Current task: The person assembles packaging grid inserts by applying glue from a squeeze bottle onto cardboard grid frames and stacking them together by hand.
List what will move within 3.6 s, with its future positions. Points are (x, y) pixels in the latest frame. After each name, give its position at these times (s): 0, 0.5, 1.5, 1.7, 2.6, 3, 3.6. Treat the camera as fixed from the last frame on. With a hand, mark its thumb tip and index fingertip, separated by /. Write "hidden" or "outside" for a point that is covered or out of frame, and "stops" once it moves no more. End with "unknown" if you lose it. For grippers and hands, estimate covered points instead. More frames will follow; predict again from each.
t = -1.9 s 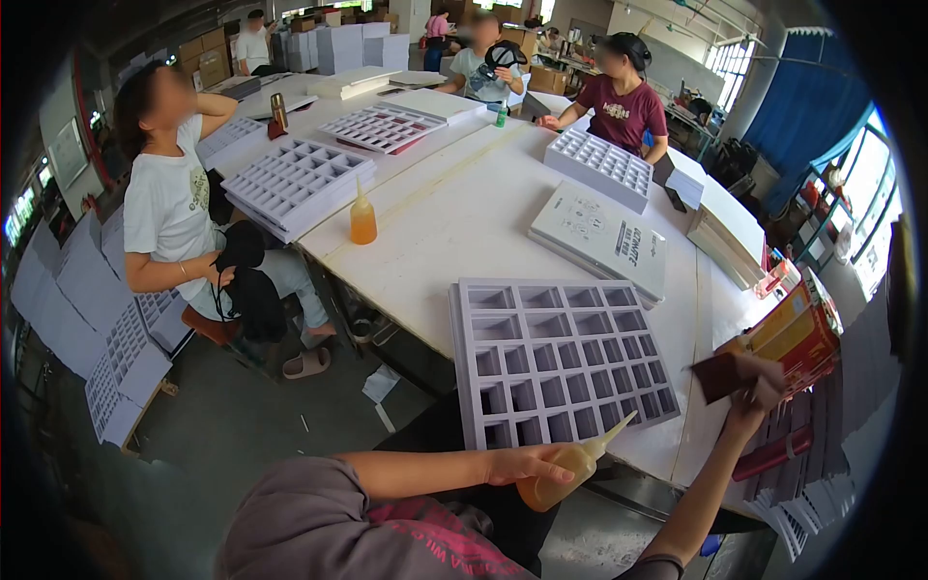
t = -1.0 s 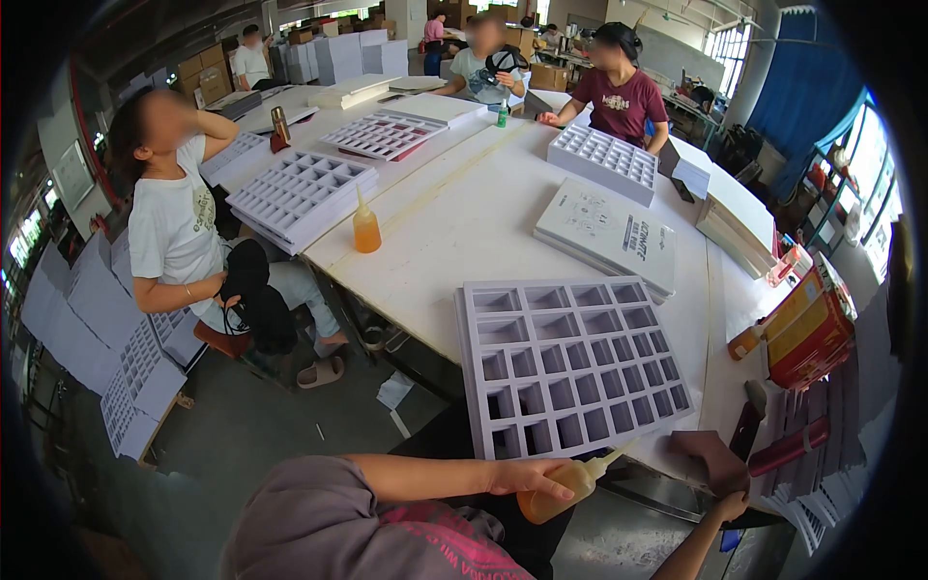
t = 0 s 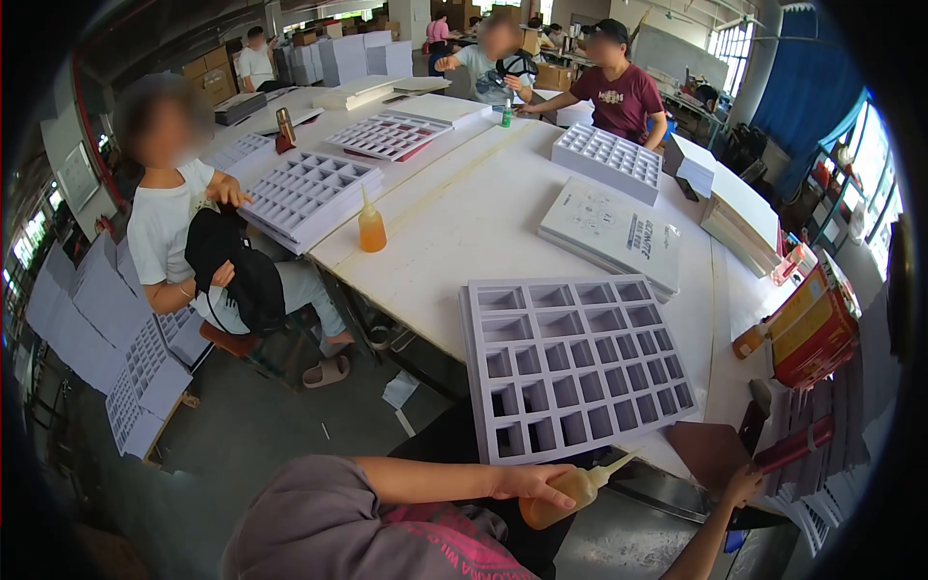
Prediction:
squeeze bottle of amber glue: (563, 494) (572, 449) (626, 384) (627, 385) (622, 388) stops
left hand: (572, 506)/(587, 487) (574, 477)/(590, 425) (330, 564)/(261, 484) outside outside unknown
right hand: (748, 463)/(762, 462) (665, 438)/(670, 410) (647, 387)/(610, 374) (648, 391)/(610, 376) stops

